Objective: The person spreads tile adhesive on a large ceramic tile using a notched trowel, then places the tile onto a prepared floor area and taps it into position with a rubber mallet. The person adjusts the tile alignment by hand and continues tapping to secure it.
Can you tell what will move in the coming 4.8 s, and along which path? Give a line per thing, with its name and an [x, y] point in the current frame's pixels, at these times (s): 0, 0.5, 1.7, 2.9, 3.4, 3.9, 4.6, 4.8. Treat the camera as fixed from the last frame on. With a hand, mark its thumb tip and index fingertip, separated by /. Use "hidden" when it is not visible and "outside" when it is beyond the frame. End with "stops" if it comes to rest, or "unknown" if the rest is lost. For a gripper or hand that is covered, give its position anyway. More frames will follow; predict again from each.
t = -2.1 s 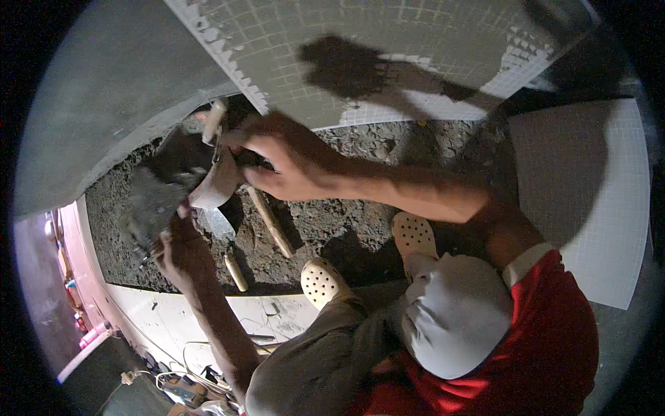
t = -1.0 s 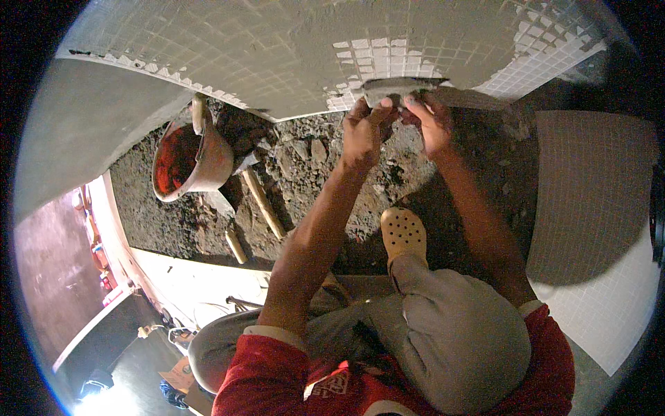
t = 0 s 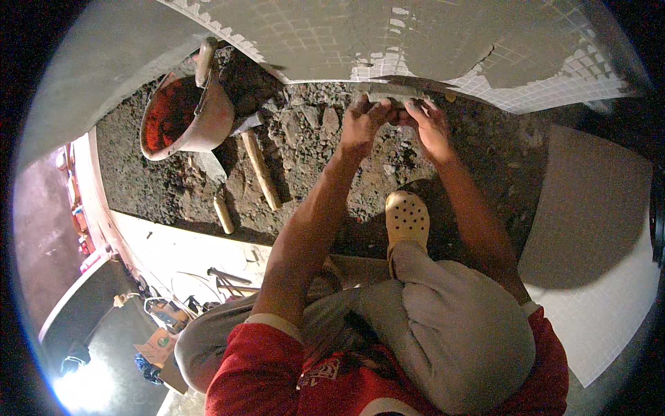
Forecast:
notched trowel: [391, 94] [399, 68] [397, 58] [375, 46] [423, 88] [434, 83] [458, 93] [441, 106]
left hand: [388, 108]/[388, 107] [389, 80]/[386, 79] [379, 73]/[373, 66] [355, 58]/[354, 57] [409, 95]/[407, 94] [419, 92]/[416, 94] [446, 104]/[445, 102] [434, 117]/[435, 120]
right hand: [408, 105]/[406, 102] [411, 79]/[410, 81] [406, 73]/[405, 73] [393, 57]/[384, 64] [433, 98]/[428, 98] [441, 90]/[439, 90] [469, 112]/[470, 101] [454, 120]/[450, 114]

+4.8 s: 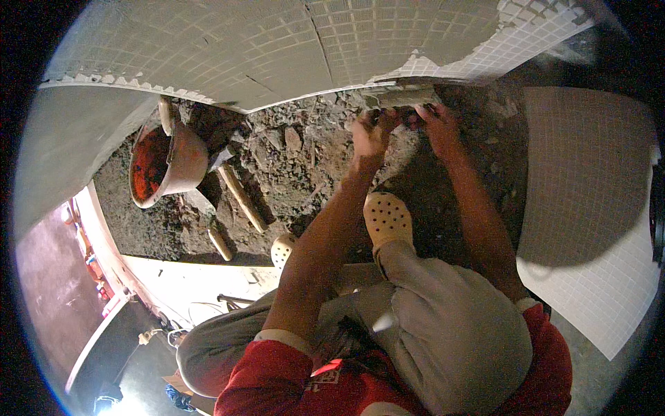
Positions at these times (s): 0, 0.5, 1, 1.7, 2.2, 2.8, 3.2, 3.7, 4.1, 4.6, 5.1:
notched trowel: [400, 98] [423, 57] [404, 74] [406, 0] [463, 90] [462, 60] [567, 37] [440, 82] outside [463, 97] [470, 70]
left hand: [392, 112]/[395, 114] [411, 69]/[405, 77] [390, 89]/[389, 88] [375, 22]/[377, 22] [420, 138]/[413, 121] [385, 139]/[385, 132] [378, 122]/[379, 114] [365, 134]/[363, 128] [359, 129]/[361, 120] [358, 127]/[361, 124] [352, 129]/[357, 123]
right hand: [419, 108]/[415, 104] [438, 60]/[433, 68] [419, 84]/[419, 84] [443, 14]/[425, 17] [464, 105]/[461, 89] [470, 71]/[472, 60] [575, 57]/[563, 38] [435, 87]/[436, 80] [544, 28]/[538, 11] [473, 108]/[472, 95] [465, 77]/[473, 72]

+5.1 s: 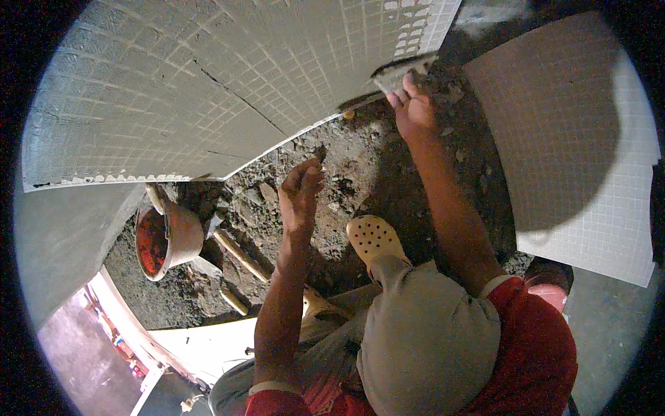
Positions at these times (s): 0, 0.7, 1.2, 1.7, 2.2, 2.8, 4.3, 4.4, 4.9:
notched trowel: [403, 74] [432, 65] [337, 66] [390, 30] outside [321, 22] [105, 35] [131, 146] [29, 184]
left hand: [309, 170]/[315, 163] [303, 169]/[306, 158] [307, 163]/[313, 157] [303, 163]/[309, 157] [305, 161]/[309, 156] [303, 157]/[304, 151] [253, 256]/[256, 243] [256, 256]/[259, 244] [257, 252]/[259, 241]
right hand: [400, 82]/[408, 74] [432, 70]/[438, 62] [352, 78]/[364, 63] [395, 45]/[403, 33] [359, 16]/[377, 1] [351, 42]/[357, 31] [232, 6]/outside [215, 88]/[194, 69] [111, 67]/[76, 75]

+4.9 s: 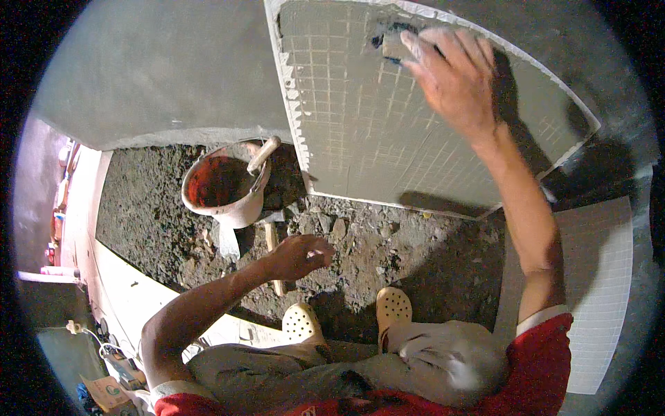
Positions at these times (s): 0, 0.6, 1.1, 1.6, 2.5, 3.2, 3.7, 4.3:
notched trowel: [395, 45] [388, 103] [263, 157] [243, 166] [299, 242] [332, 266] [324, 265] [324, 265]
adhesive bucket with red interior: [226, 185] [226, 185] [228, 186] [227, 188] [261, 258] [307, 251] stops
left hand: [325, 262]/[328, 255] [323, 265]/[324, 263] [228, 212]/[228, 215] [217, 193]/[216, 192] [222, 273]/[226, 264] [275, 245]/[278, 240] [221, 188]/[230, 191] [261, 72]/[267, 67]
right hand: [416, 72]/[408, 45] [403, 124]/[398, 103] [256, 152]/[262, 138] [243, 159]/[249, 156] [303, 232]/[294, 215] [329, 268]/[336, 261] [415, 177]/[413, 171] [586, 146]/[578, 138]

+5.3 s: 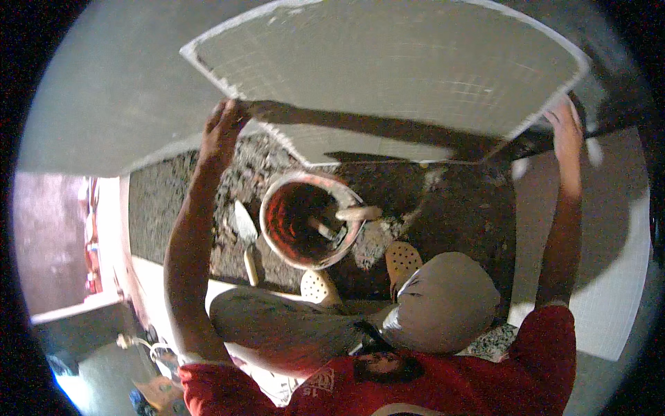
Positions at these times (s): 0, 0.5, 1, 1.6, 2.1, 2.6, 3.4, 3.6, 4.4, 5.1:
large ceramic tile: [384, 83] [383, 102] [415, 101] [404, 115] [403, 116] [430, 92] [510, 172] [517, 182] [516, 274] [478, 289]
left hand: [232, 108]/[241, 107] [238, 120]/[245, 124] [235, 97]/[245, 101] [189, 255]/[183, 242] [230, 293]/[225, 278] outside [569, 246]/[589, 186] [549, 293]/[589, 241] [476, 242]/[475, 214] [466, 173]/[462, 170]
right hand: [558, 110]/[558, 97] [559, 139]/[569, 127] [577, 147]/[582, 138] [556, 157]/[566, 147] [538, 162]/[550, 151] [538, 174]/[547, 157] [389, 297]/[412, 281] [383, 317]/[401, 306] [361, 332]/[341, 357] [348, 358]/[345, 370]

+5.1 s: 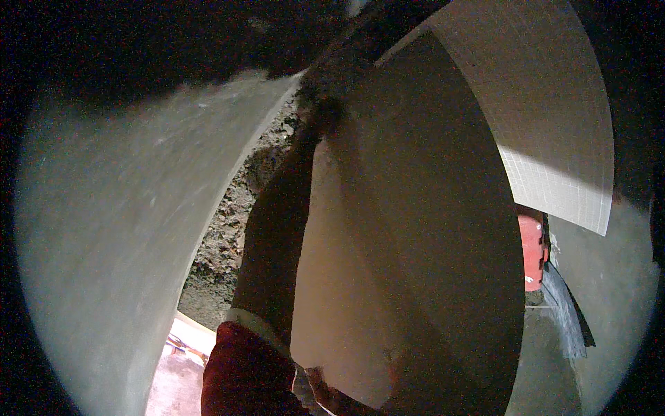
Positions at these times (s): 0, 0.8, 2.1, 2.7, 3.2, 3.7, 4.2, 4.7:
large ceramic tile: [410, 224] [455, 348] outside [277, 388] [266, 359] [255, 361] [227, 340] [222, 307]
left hand: [341, 113]/[338, 107] [354, 53]/[357, 48] [286, 390]/[289, 383] [279, 383]/[280, 377] [255, 366]/[259, 364] [252, 372]/[255, 370] [219, 347]/[222, 346] [211, 322]/[213, 320]
right hand: [331, 349]/[337, 351] outside/[394, 415] unknown

